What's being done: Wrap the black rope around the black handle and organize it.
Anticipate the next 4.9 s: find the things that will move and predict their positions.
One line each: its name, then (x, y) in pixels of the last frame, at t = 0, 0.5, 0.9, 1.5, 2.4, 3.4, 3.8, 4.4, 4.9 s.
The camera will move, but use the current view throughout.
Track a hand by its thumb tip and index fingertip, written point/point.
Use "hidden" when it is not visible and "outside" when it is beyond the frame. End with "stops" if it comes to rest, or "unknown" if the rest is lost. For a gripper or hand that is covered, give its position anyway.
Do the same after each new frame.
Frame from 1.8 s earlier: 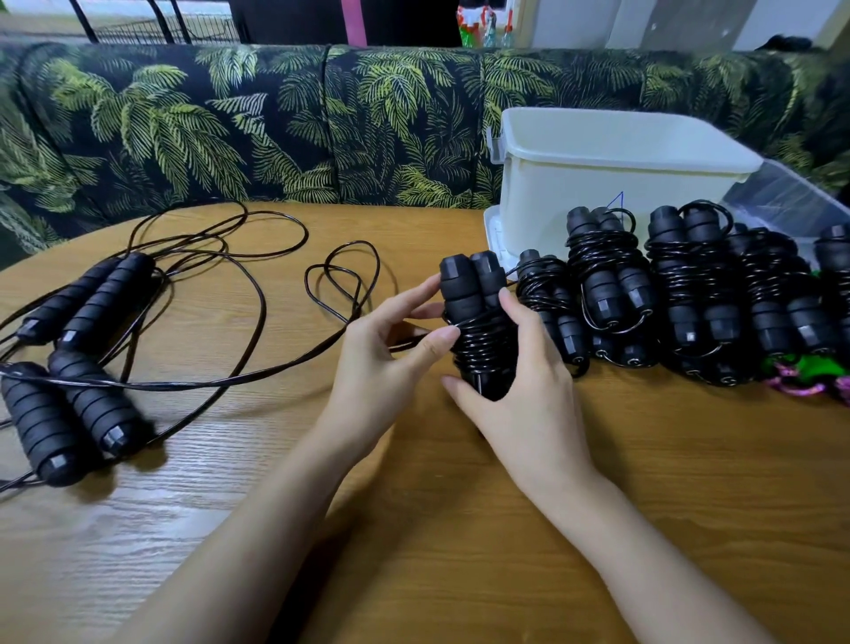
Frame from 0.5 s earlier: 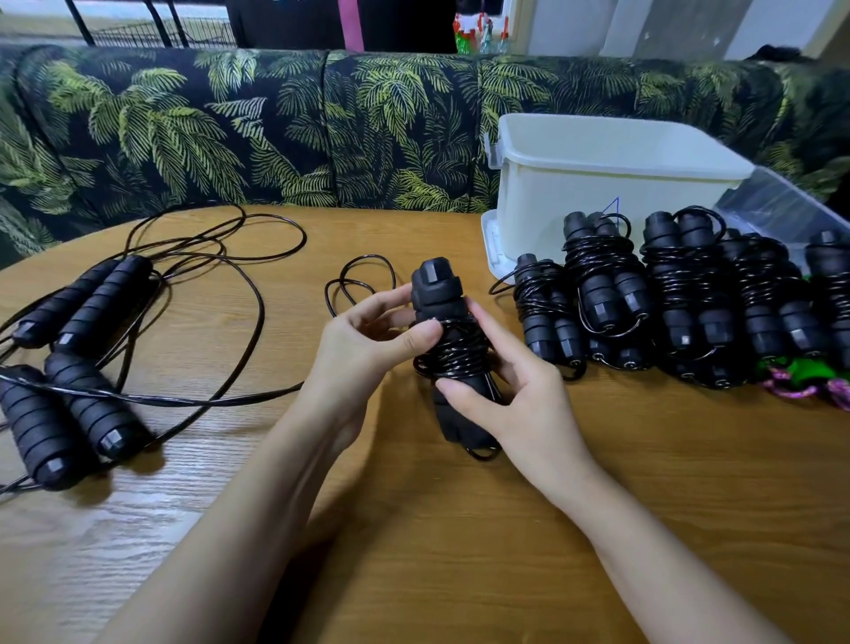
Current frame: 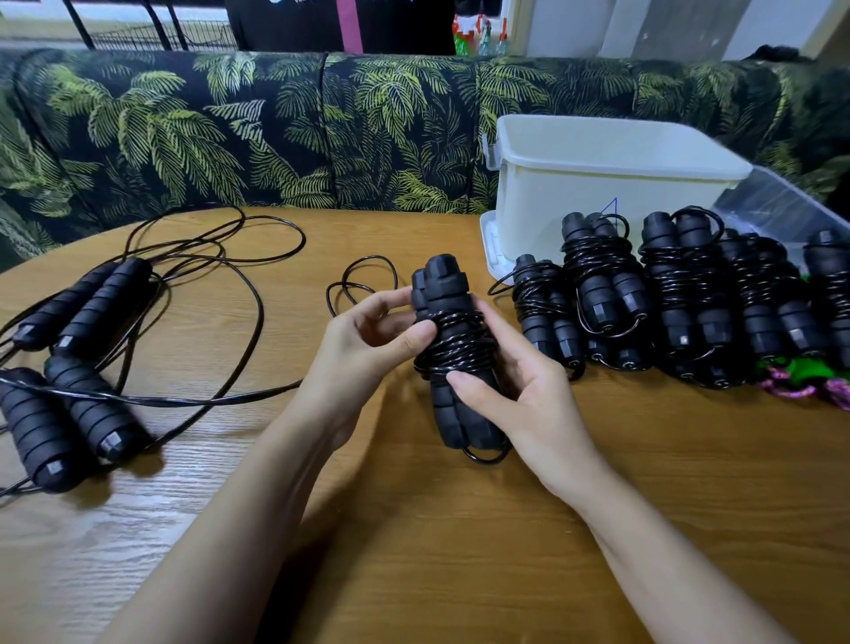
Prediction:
black jump rope with foam handles: (457, 349) (453, 338) (447, 334) (473, 344) (452, 350) (456, 340) (463, 345) (484, 337) (456, 350)
left hand: (429, 332)/(427, 296) (431, 323)/(410, 279) (444, 329)/(408, 291) (444, 337)/(429, 293) (445, 326)/(423, 297) (421, 314)/(405, 266) (454, 332)/(424, 281) (443, 329)/(437, 311) (425, 311)/(422, 285)
right hand: (449, 378)/(466, 296) (462, 358)/(469, 289) (429, 379)/(472, 287) (435, 382)/(493, 289) (427, 395)/(457, 298) (483, 344)/(482, 286) (415, 400)/(466, 293) (465, 377)/(494, 289) (437, 390)/(458, 296)

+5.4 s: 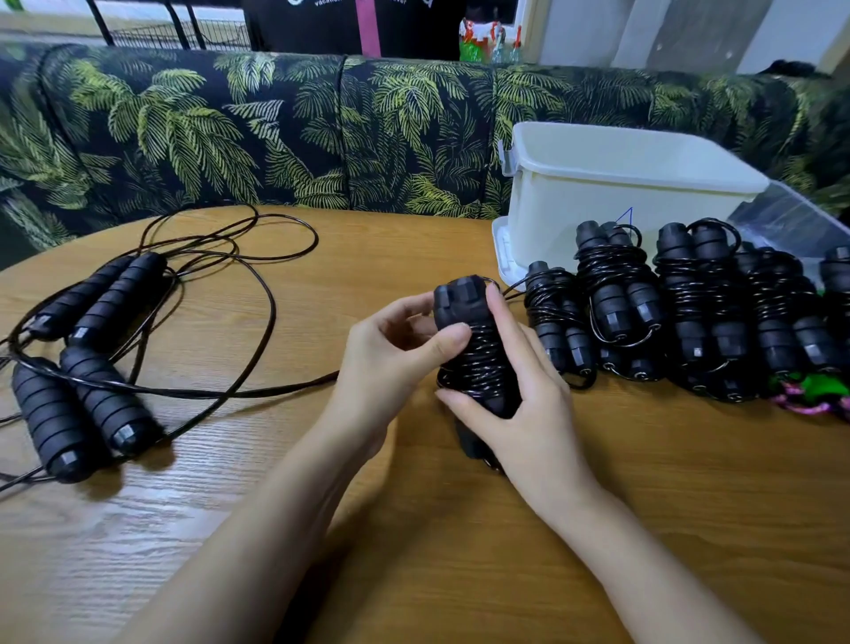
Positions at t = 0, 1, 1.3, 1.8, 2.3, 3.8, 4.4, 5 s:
black jump rope with foam handles: (475, 361) (469, 358) (482, 352) (471, 363) (476, 357) (694, 419) outside (805, 439)
left hand: (463, 337)/(453, 297) (451, 332)/(440, 297) (478, 348)/(468, 300) (426, 302)/(387, 343) (436, 319)/(439, 328) (607, 411)/(589, 379) (633, 458)/(617, 409) (239, 436)/(240, 376)
right hand: (433, 396)/(484, 287) (474, 360)/(474, 296) (455, 393)/(484, 298) (454, 401)/(452, 322) (458, 390)/(473, 303) (674, 455)/(716, 361) (766, 454)/(810, 377) (286, 415)/(283, 341)

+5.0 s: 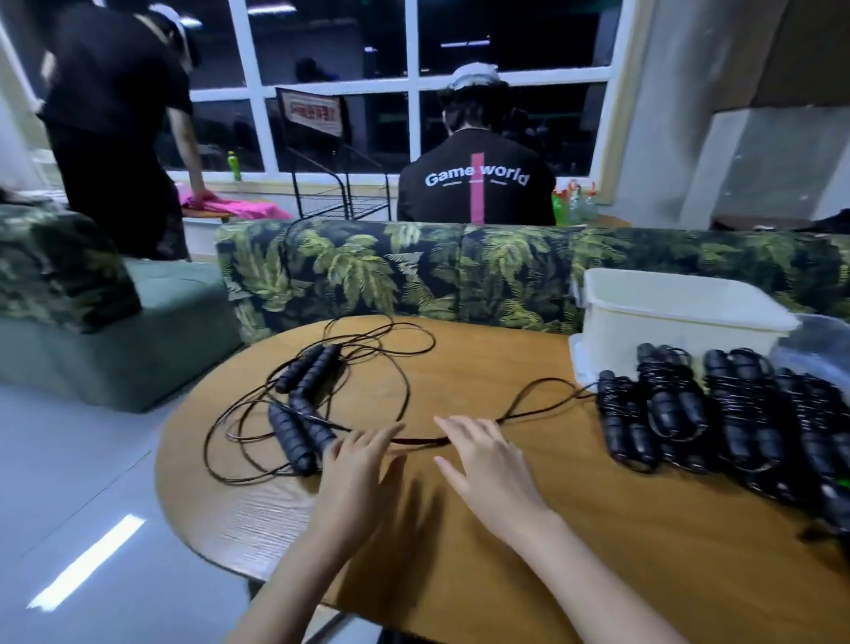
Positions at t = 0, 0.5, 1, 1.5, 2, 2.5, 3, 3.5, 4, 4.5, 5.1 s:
black jump rope with foam handles: (301, 433) (299, 431) (302, 430) (339, 421) (425, 473) (443, 477) (459, 473) (465, 479) (479, 488) (479, 498) (478, 495)
left hand: (397, 463)/(402, 424) (347, 462)/(326, 417) (332, 460)/(322, 431) (352, 454)/(350, 415) (411, 515)/(425, 462) (413, 503)/(434, 469) (455, 473)/(453, 464) (457, 503)/(455, 472) (456, 441)/(453, 443) (385, 389)/(387, 385) (367, 388)/(353, 393)
right hand: (434, 448)/(433, 404) (366, 423)/(365, 419) (481, 371)/(482, 373) (537, 392)/(537, 383) (508, 447)/(455, 423) (509, 475)/(531, 465) (524, 462)/(517, 443) (551, 468)/(576, 468) (548, 464)/(536, 438) (444, 413)/(431, 377) (510, 341)/(512, 348)

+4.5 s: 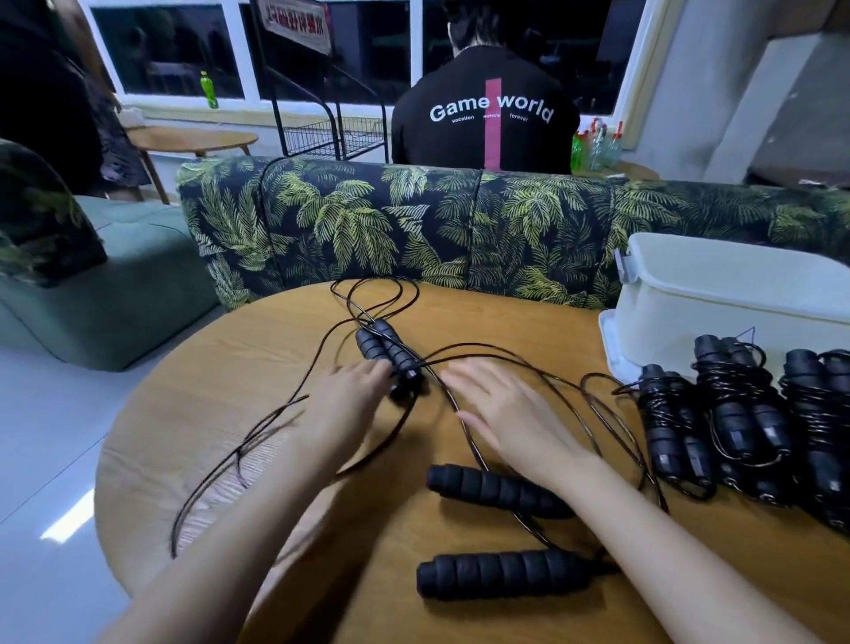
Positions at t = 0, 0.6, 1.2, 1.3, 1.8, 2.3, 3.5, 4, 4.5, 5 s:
black jump rope with foam handles: (502, 534) (501, 533) (502, 534) (502, 534) (503, 534) (502, 534) (490, 550) (451, 500) (396, 450) (478, 535)
left hand: (385, 384)/(386, 380) (362, 389)/(344, 398) (390, 328)/(403, 346) (357, 344)/(371, 357) (365, 439)/(382, 429) (340, 374)/(352, 332) (456, 542)/(461, 504) (447, 564)/(436, 485) (402, 510)/(389, 447) (474, 599)/(474, 506)
right hand: (458, 420)/(443, 375) (543, 330)/(546, 340) (479, 377)/(494, 382) (487, 380)/(502, 387) (492, 441)/(454, 420) (505, 328)/(504, 318) (544, 605)/(557, 561) (604, 568)/(595, 537) (531, 405)/(522, 385) (647, 502)/(622, 501)

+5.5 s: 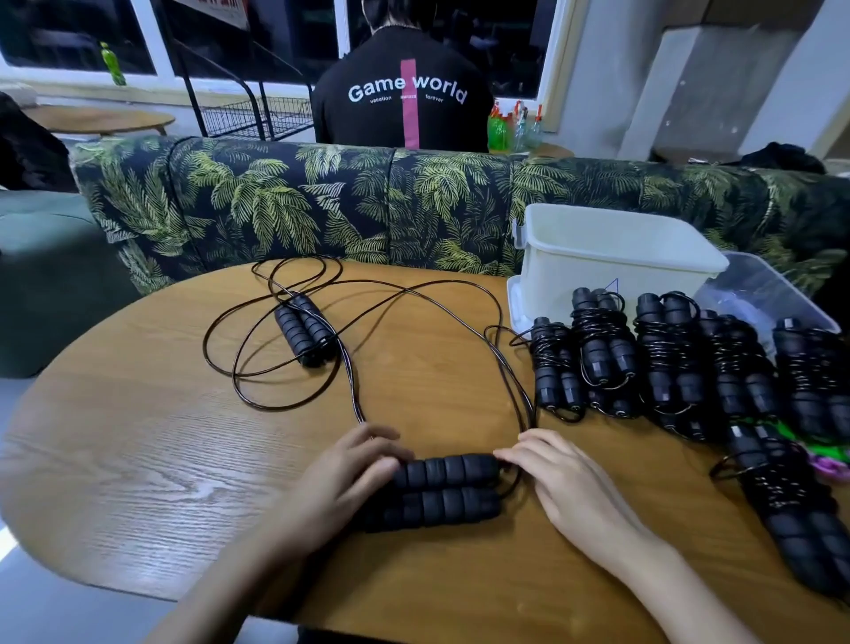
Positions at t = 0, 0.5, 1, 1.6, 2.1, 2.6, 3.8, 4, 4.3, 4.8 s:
black jump rope with foam handles: (432, 491) (427, 504) (431, 515) (425, 488) (433, 472) (439, 449) stops
left hand: (405, 480)/(418, 456) (376, 424)/(388, 414) (491, 391)/(520, 367) (486, 346)/(479, 347) (423, 311)/(417, 316) (406, 295)/(401, 301) (397, 272)/(394, 286) (397, 306)/(387, 315) (304, 257)/(303, 273) (400, 309)/(395, 313)
right hand: (539, 494)/(497, 460) (550, 480)/(509, 458) (528, 414)/(535, 382) (526, 369)/(510, 350) (504, 324)/(513, 335) (483, 293)/(484, 299) (434, 287)/(411, 226) (433, 280)/(441, 289) (489, 249)/(487, 267) (389, 340)/(381, 286)

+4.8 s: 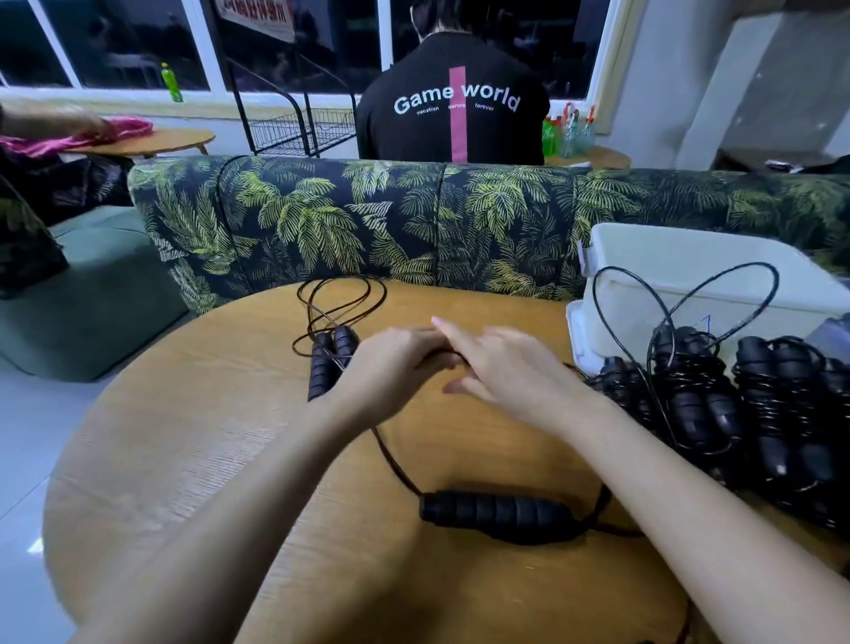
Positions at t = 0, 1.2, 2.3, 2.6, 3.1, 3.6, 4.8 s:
black jump rope with foam handles: (499, 515) (471, 522) (547, 517) (549, 515) (448, 513) (442, 479) (493, 498)
black jump rope with foam handles: (331, 359) (348, 411) (321, 390) (319, 396) (330, 395) (304, 357) (304, 387)
left hand: (459, 355)/(453, 357) (349, 399)/(336, 427) (269, 393)/(257, 381) (324, 408)/(339, 391) (387, 401)/(363, 423) (303, 376)/(291, 354) (357, 323)/(348, 349)
right hand: (446, 388)/(437, 325) (391, 470)/(418, 465) (379, 463)/(328, 443) (384, 463)/(338, 443) (420, 458)/(431, 468) (426, 454)/(444, 463) (543, 327)/(536, 348)

